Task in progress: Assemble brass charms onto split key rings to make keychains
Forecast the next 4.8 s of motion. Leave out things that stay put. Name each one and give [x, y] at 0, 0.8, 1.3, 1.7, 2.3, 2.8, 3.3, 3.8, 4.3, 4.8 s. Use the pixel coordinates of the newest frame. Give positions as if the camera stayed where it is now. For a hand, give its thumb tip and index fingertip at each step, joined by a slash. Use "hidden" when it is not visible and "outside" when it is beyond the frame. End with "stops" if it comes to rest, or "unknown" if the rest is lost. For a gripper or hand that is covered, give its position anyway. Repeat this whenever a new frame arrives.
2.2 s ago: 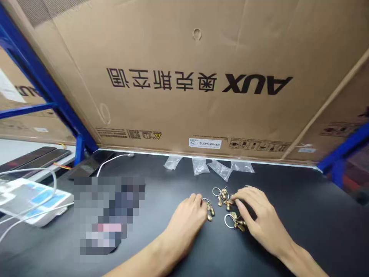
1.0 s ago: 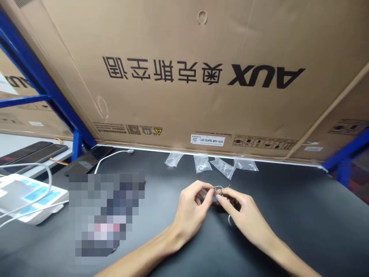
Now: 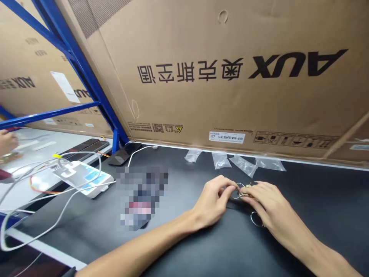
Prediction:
brass gourd charm bunch: [244, 195] [245, 197] [241, 194] [244, 195] [249, 198] [249, 202] [248, 198] [252, 195] [252, 198] [250, 202]
left hand: [235, 187]/[241, 192] [240, 189]/[238, 198] [236, 184]/[235, 192] [236, 183]/[236, 187] [242, 188]/[237, 196] [235, 192]/[238, 192] [236, 189]/[238, 189] [238, 199]/[242, 201] [234, 196]/[239, 197] [243, 196]/[247, 196]
right hand: [247, 199]/[239, 196] [245, 205]/[238, 194] [244, 200]/[236, 198] [245, 195]/[241, 203] [245, 198]/[243, 203] [239, 204]/[235, 204] [242, 200]/[238, 203] [248, 197]/[244, 195] [249, 200]/[244, 201] [248, 203]/[244, 206]

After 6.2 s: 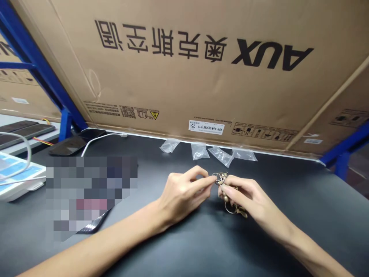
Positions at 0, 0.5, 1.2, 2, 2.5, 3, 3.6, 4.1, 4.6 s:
silver split key ring: [217, 178] [214, 184] [199, 184] hidden hidden [198, 186] stops
brass gourd charm bunch: [224, 192] [217, 201] [222, 197] [213, 203] stops
brass gourd charm bunch: [225, 177] [225, 177] [225, 177] [221, 182] [223, 183] [223, 183] [225, 184] [223, 182] [220, 185]
left hand: [207, 183]/[216, 181] [209, 182]/[215, 184] [196, 180]/[205, 185] [199, 184]/[205, 184] [199, 184]/[205, 184] [209, 182]/[216, 174] [201, 176]/[206, 178] [199, 179]/[205, 179] [210, 180]/[213, 181]
right hand: [223, 187]/[225, 203] [215, 194]/[215, 211] [219, 194]/[214, 198] [226, 180]/[227, 184] [227, 181]/[228, 183] [227, 176]/[226, 176] [229, 179]/[227, 179] [230, 174]/[228, 178] [226, 179]/[224, 182]

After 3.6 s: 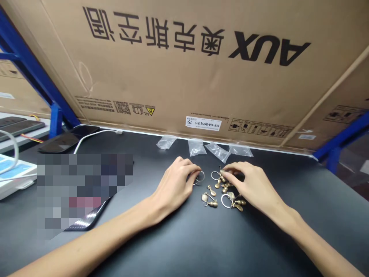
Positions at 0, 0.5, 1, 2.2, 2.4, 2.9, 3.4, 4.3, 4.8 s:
silver split key ring: [216, 175] [219, 172] [213, 173] [220, 172] [221, 169] [222, 170] [218, 175] [217, 176] [214, 175]
brass gourd charm bunch: [221, 179] [220, 177] [216, 180] [224, 175] [223, 173] [225, 174] [223, 177] [216, 187] [214, 189]
left hand: [198, 172]/[203, 174] [196, 175]/[202, 174] [207, 175]/[209, 176] [197, 176]/[201, 171] [197, 178]/[199, 177] [197, 177]/[200, 180] [210, 178]/[217, 171] [212, 176]/[214, 178] [220, 180]/[217, 184]
right hand: [225, 174]/[223, 174] [227, 170]/[225, 173] [223, 174]/[220, 177] [230, 164]/[227, 167] [231, 162]/[228, 166] [231, 162]/[228, 165] [229, 166]/[225, 170] [216, 181]/[211, 185] [218, 186]/[209, 179]

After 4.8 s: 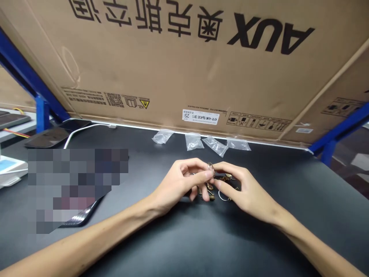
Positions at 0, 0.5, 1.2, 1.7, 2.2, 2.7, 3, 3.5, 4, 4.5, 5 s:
silver split key ring: [211, 169] [212, 171] [209, 169] [213, 176] [209, 175] [213, 176] [213, 177] [213, 171] [208, 174] [195, 163] [195, 171]
brass gourd charm bunch: [210, 183] [209, 182] [208, 184] [213, 188] [212, 186] [212, 187] [213, 188] [220, 186] [214, 188] [224, 167] [207, 167]
left hand: [217, 174]/[214, 178] [213, 173]/[214, 182] [210, 175]/[205, 180] [208, 183]/[207, 191] [210, 181]/[211, 184] [206, 181]/[204, 188] [206, 181]/[204, 187] [201, 174]/[206, 176] [205, 172]/[214, 166] [190, 161]/[203, 157] [193, 167]/[198, 165]
right hand: [215, 180]/[205, 173] [219, 177]/[211, 176] [215, 180]/[209, 180] [214, 181]/[215, 198] [217, 185]/[211, 189] [214, 181]/[212, 196] [212, 184]/[217, 199] [220, 178]/[220, 195] [213, 181]/[213, 199] [227, 162]/[223, 171] [222, 184]/[227, 187]

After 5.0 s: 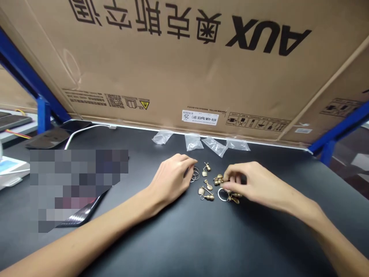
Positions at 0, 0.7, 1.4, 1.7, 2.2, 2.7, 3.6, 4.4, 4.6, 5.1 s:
silver split key ring: [223, 195] [216, 178] [212, 168] [211, 168] [213, 170] [209, 172] [216, 173] [214, 185] [199, 175] [192, 178]
brass gourd charm bunch: [234, 196] [220, 188] [214, 181] [209, 183] [210, 181] [210, 182] [222, 190] [222, 195] [234, 184] [221, 193]
left hand: [192, 167]/[197, 165] [214, 178]/[217, 183] [215, 172]/[215, 178] [211, 171]/[213, 177] [212, 172]/[214, 180] [211, 173]/[209, 179] [205, 175]/[210, 173] [202, 180]/[221, 183] [191, 171]/[209, 172] [183, 167]/[193, 164]
right hand: [221, 184]/[226, 187] [219, 175]/[219, 179] [216, 176]/[206, 170] [210, 178]/[202, 178] [215, 177]/[209, 180] [217, 179]/[210, 183] [219, 179]/[220, 194] [217, 185]/[220, 203] [228, 172]/[237, 192] [220, 193]/[221, 196]

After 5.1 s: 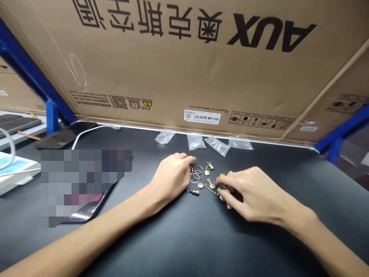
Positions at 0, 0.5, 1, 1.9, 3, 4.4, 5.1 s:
silver split key ring: hidden [188, 171] [188, 171] [188, 171] [185, 170] [217, 184] [207, 179]
left hand: [185, 166]/[195, 164] [180, 152]/[188, 154] [180, 154]/[181, 161] [180, 154]/[182, 161] [179, 166]/[182, 170] [217, 184]/[218, 192] [209, 172]/[210, 178]
right hand: [223, 192]/[223, 196] [237, 153]/[245, 171] [231, 158]/[242, 174] [230, 159]/[240, 174] [230, 161]/[240, 175] [219, 179]/[212, 181] [214, 180]/[210, 179]

